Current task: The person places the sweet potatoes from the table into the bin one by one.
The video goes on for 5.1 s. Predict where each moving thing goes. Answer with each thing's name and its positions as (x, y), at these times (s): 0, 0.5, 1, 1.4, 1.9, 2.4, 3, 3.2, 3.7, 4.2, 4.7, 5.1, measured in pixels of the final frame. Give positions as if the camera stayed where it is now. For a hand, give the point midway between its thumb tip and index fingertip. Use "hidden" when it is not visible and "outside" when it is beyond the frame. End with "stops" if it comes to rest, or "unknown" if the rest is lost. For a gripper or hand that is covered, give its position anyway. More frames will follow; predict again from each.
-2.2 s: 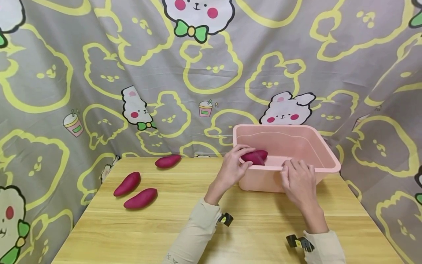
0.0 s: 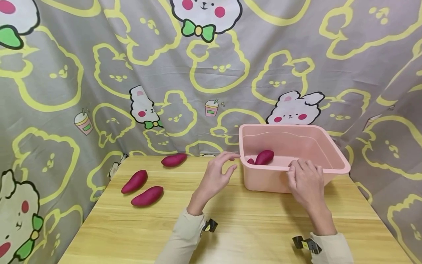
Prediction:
left hand: (239, 162) (227, 167) (213, 171) (201, 173) (184, 172) (171, 174) (160, 178) (158, 181) (156, 188) (154, 194) stops

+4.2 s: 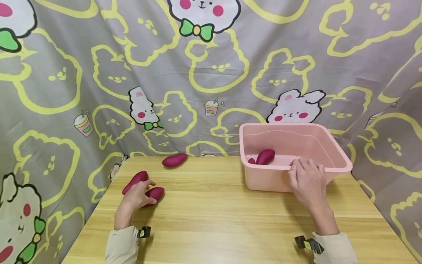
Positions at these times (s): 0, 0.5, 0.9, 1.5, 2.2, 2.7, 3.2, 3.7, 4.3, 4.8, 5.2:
purple sweet potato: (150, 197) (151, 196) (151, 195) (151, 191) (152, 183) (152, 176) (156, 169) (159, 164) (165, 159) (169, 156) (172, 154)
left hand: (155, 195) (155, 196) (156, 196) (157, 191) (156, 182) (156, 174) (158, 166) (161, 162) (165, 158) (168, 155) (171, 153)

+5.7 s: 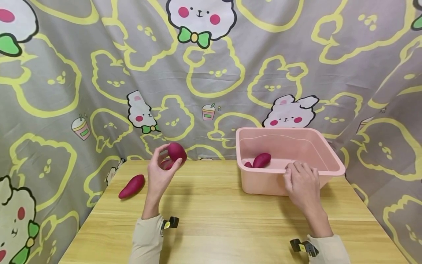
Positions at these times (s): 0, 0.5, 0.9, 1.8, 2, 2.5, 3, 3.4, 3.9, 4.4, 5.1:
purple sweet potato: (176, 153) (183, 151) (189, 149) (202, 146) (204, 145) (210, 144) (216, 143) (222, 143) (231, 144) (239, 147) (248, 151)
left hand: (176, 154) (183, 151) (187, 150) (201, 146) (203, 146) (209, 144) (215, 143) (220, 143) (229, 146) (239, 146) (249, 151)

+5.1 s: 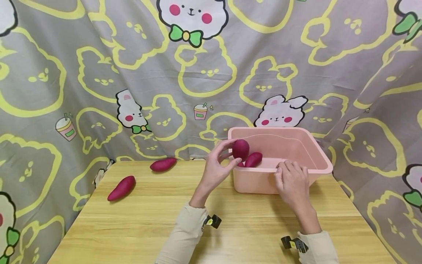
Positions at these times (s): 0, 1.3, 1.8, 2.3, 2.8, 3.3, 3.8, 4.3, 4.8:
left hand: (241, 150) (245, 157) (243, 158) (240, 160) (230, 163) (213, 161) (197, 160) (180, 158) (160, 155)

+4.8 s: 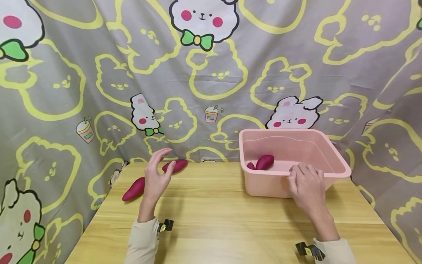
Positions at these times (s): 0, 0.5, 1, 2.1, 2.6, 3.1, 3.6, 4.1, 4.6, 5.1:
left hand: (172, 157) (158, 157) (151, 161) (142, 172) (140, 178) (140, 182) (137, 185) stops

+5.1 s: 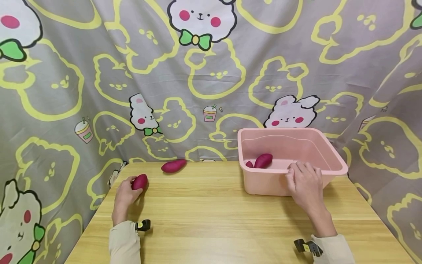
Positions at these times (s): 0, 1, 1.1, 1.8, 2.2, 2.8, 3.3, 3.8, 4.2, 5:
purple sweet potato: (138, 184) (140, 175) (141, 174) (147, 169) (150, 166) (156, 164) (160, 164) (162, 163) (165, 163) (169, 162)
left hand: (136, 184) (138, 176) (140, 175) (145, 169) (149, 166) (155, 165) (159, 164) (161, 164) (164, 163) (168, 163)

